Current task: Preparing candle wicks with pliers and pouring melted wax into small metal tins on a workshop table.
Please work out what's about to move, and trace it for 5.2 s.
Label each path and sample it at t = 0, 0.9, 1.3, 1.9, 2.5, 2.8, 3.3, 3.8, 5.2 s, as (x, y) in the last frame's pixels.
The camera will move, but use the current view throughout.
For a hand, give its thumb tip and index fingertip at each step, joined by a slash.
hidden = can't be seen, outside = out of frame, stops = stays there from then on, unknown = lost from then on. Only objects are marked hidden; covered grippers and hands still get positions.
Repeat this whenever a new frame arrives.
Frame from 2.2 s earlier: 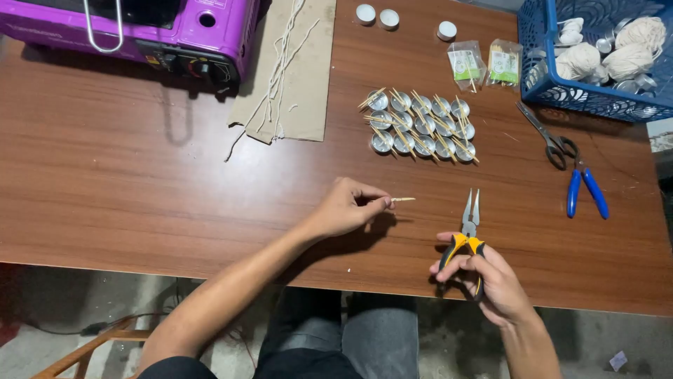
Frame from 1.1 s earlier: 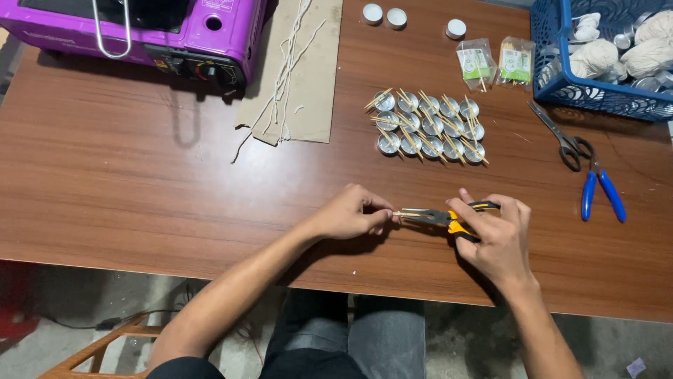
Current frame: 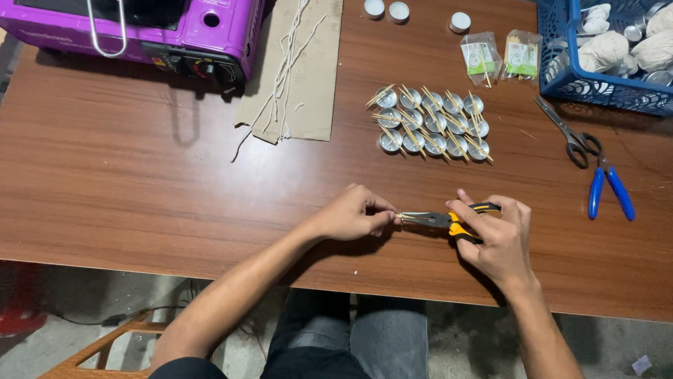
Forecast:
yellow and black needle-nose pliers: (450, 221) (448, 222) (452, 220) (492, 213) (437, 242) (441, 248) (433, 239) (431, 238) (532, 207)
toothpick holder with wick: (408, 216) (408, 218) (410, 217) (412, 203) (414, 203) (416, 199) (414, 201) (415, 202) (400, 183)
left hand: (391, 216)/(398, 227) (390, 217)/(400, 226) (392, 219)/(406, 222) (395, 209)/(411, 212) (400, 208)/(413, 208) (400, 204)/(412, 208) (396, 207)/(410, 208) (396, 208)/(410, 209) (389, 185)/(370, 204)
right hand: (460, 226)/(452, 206) (464, 223)/(457, 203) (465, 217)/(461, 202) (491, 223)/(503, 203) (433, 257)/(415, 249) (438, 261)/(421, 257) (437, 268)/(414, 254) (434, 262)/(417, 260) (527, 220)/(548, 198)

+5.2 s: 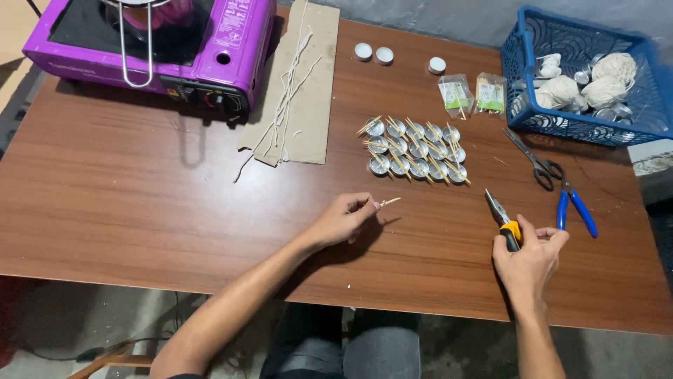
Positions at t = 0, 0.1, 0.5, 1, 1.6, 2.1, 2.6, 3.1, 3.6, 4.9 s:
right hand: (504, 237)/(520, 216) (505, 235)/(514, 209) (496, 221)/(504, 204) (438, 213)/(439, 201) (399, 206)/(397, 204) (403, 204)/(401, 203) (435, 201)/(434, 197) (625, 107)/(628, 108) (618, 105)/(634, 100) (597, 102)/(614, 120)

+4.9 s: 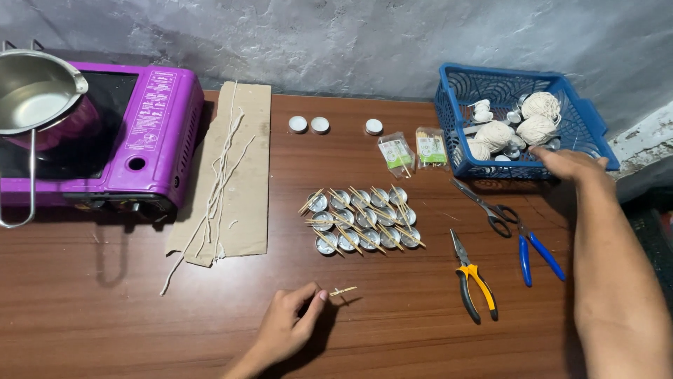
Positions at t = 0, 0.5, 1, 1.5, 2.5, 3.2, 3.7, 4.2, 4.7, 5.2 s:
toothpick holder with wick: (343, 291) (342, 289) (337, 290) (334, 298) (410, 271) (412, 266) (412, 266) (417, 260) stops
small metal tealight tin: hidden hidden (534, 159) (412, 267) (411, 265) stops
right hand: (530, 142)/(552, 154) (543, 141)/(547, 152) (531, 168)/(546, 159) (416, 289)/(407, 277) (428, 276)/(427, 279) (426, 276)/(428, 272) (405, 278)/(426, 265) (417, 268)/(430, 257) (432, 267)/(432, 266) (431, 271)/(432, 269)

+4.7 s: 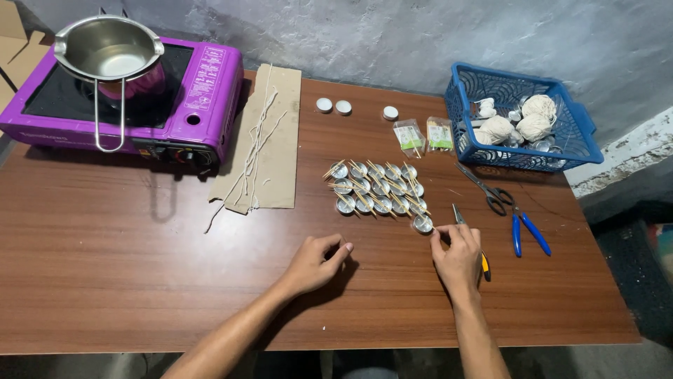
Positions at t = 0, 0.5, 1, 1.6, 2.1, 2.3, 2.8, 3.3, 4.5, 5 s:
steel melting pot with wire handle: (108, 51) (108, 51) (108, 51) (108, 51) (108, 51) (107, 55) (109, 52) (110, 51) (342, 111) (392, 141)
left hand: (351, 245)/(345, 260) (350, 246)/(345, 261) (352, 239)/(338, 256) (295, 194)/(286, 209) (108, 110)/(65, 112) (104, 105)/(117, 116) (99, 100)/(131, 105) (93, 91)/(128, 101) (308, 161)/(330, 174) (362, 185)/(379, 204)
right hand: (437, 234)/(438, 233) (436, 237)/(437, 235) (444, 238)/(446, 234) (442, 233)/(443, 233) (440, 236)/(441, 236) (440, 237)/(442, 238) (440, 238)/(441, 237) (440, 236)/(443, 235) (389, 183)/(372, 184) (382, 180)/(380, 174)

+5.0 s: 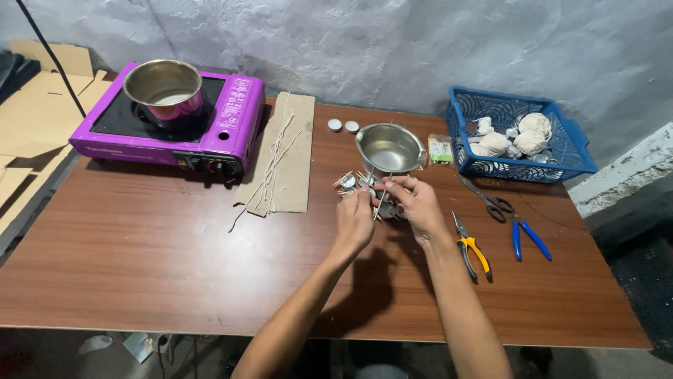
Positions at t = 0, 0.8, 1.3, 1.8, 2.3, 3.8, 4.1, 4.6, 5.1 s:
steel melting pot with wire handle: (390, 149) (415, 155) (452, 177) stops
left hand: (364, 187)/(380, 205) (370, 211)/(378, 229) (333, 237)/(325, 245) (335, 241)/(330, 249) stops
right hand: (382, 183)/(380, 179) (419, 191)/(417, 184) (459, 209)/(458, 204) (453, 214)/(452, 209) (453, 212)/(452, 208) (449, 209)/(449, 206) stops

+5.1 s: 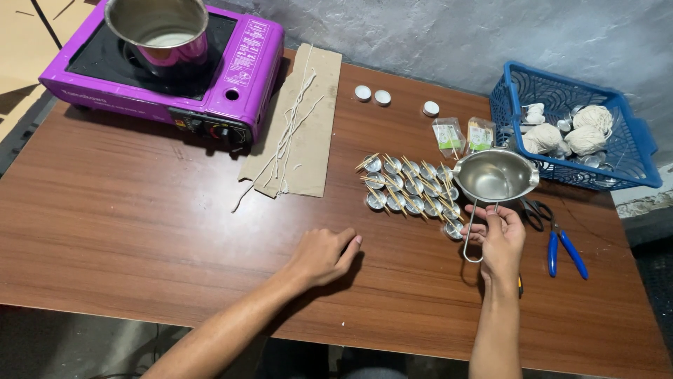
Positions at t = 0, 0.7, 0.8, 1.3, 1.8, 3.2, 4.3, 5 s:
steel melting pot with wire handle: (495, 177) (494, 176) (494, 176) (497, 177) (500, 171) (485, 167) stops
left hand: (359, 240)/(349, 250) (358, 241)/(350, 250) (358, 240)/(349, 249) (359, 241)/(350, 250) (361, 240)/(351, 249) (333, 214)/(324, 219) stops
right hand: (489, 212)/(490, 208) (489, 211)/(489, 208) (490, 211)/(489, 208) (483, 214)/(495, 211) (486, 202)/(493, 210) (475, 207)/(485, 208) stops

